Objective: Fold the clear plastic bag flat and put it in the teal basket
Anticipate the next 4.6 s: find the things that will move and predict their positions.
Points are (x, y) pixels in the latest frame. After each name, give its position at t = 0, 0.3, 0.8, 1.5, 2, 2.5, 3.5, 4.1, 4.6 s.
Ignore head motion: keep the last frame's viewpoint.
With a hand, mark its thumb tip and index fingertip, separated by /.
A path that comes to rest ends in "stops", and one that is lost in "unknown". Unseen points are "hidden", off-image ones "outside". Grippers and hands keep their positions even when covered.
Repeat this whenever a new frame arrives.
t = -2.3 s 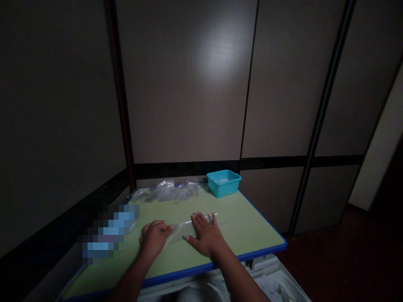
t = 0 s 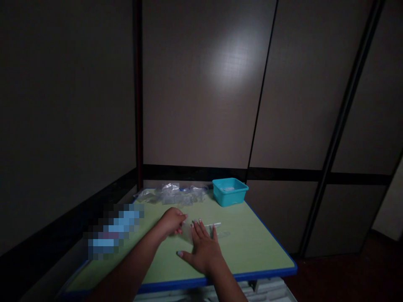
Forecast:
clear plastic bag: (198, 231) (204, 230) (202, 230) (202, 232) (201, 228) (202, 228) (203, 231) (208, 228) (210, 228)
left hand: (189, 213)/(184, 221) (200, 209)/(196, 216) (202, 213)/(199, 220) (207, 217)/(203, 221) (199, 212)/(196, 214) (197, 225)/(199, 219) (199, 225)/(200, 224) (200, 227)/(202, 223) (200, 231)/(203, 225)
right hand: (181, 252)/(191, 225) (182, 249)/(190, 223) (197, 236)/(206, 226) (200, 230)/(203, 231) (208, 227)/(206, 231) (206, 225)/(204, 227) (208, 219)/(214, 225) (214, 215)/(219, 221) (218, 216)/(223, 221)

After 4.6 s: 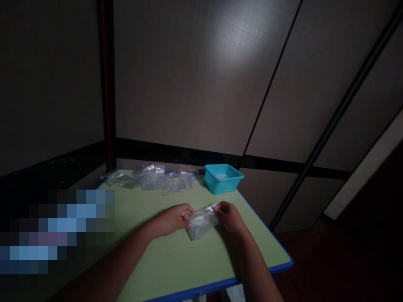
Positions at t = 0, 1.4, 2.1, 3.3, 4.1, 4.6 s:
left hand: (190, 226)/(193, 218) (201, 235)/(200, 214) (194, 233)/(199, 210) (200, 236)/(202, 216) (196, 239)/(203, 221) (194, 239)/(196, 216)
right hand: (213, 208)/(217, 213) (211, 208)/(212, 211) (212, 208)/(212, 211) (212, 209)/(213, 211) (215, 205)/(217, 208) (218, 232)/(215, 221)

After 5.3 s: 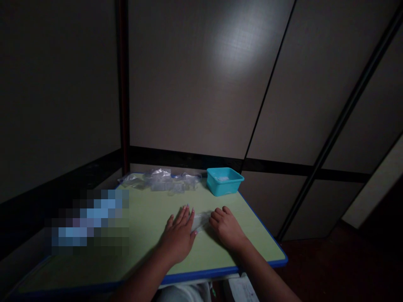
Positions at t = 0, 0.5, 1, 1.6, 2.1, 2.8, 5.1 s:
right hand: (211, 223)/(213, 226) (209, 225)/(210, 227) (223, 221)/(214, 210) (216, 240)/(210, 234) (216, 241)/(209, 233) (214, 237)/(211, 235) unknown

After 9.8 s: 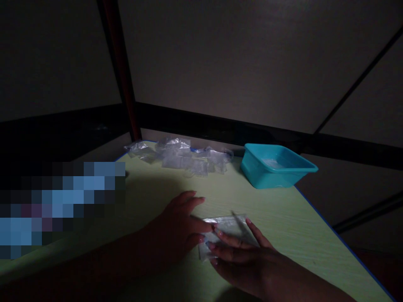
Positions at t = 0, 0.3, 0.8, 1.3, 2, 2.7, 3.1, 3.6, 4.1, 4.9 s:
clear plastic bag: (224, 236) (226, 234) (224, 231) (214, 214) (216, 214) (200, 235) (200, 235) (206, 239) (203, 239) (202, 236)
left hand: (203, 237)/(213, 231) (210, 238)/(223, 218) (214, 246)/(230, 238) (202, 194)/(204, 198) (202, 192)/(211, 200) (191, 201)/(192, 181) (199, 220)/(201, 189) (199, 247)/(217, 215) (199, 235)/(214, 211) (200, 228)/(211, 206)
right hand: (222, 276)/(207, 267) (223, 279)/(208, 268) (260, 298)/(232, 252) (256, 213)/(244, 187) (249, 205)/(234, 198) (243, 207)/(238, 201) (243, 212)/(238, 206) (229, 288)/(222, 294) outside/(203, 285) (223, 287)/(200, 262)

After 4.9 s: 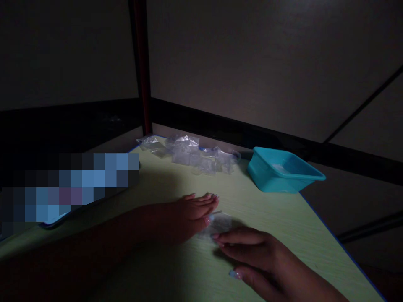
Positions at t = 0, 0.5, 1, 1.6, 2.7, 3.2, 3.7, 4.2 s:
left hand: (212, 222)/(221, 203) (212, 224)/(222, 203) (213, 236)/(222, 204) (209, 245)/(222, 206) (211, 245)/(221, 204) (209, 236)/(223, 207) (208, 229)/(223, 210) (208, 235)/(225, 208)
right hand: (236, 276)/(214, 251) (238, 273)/(221, 259) (243, 267)/(226, 249) (247, 265)/(230, 240) (249, 283)/(230, 251) (249, 278)/(229, 246) (250, 247)/(239, 241) (237, 254)/(218, 232)

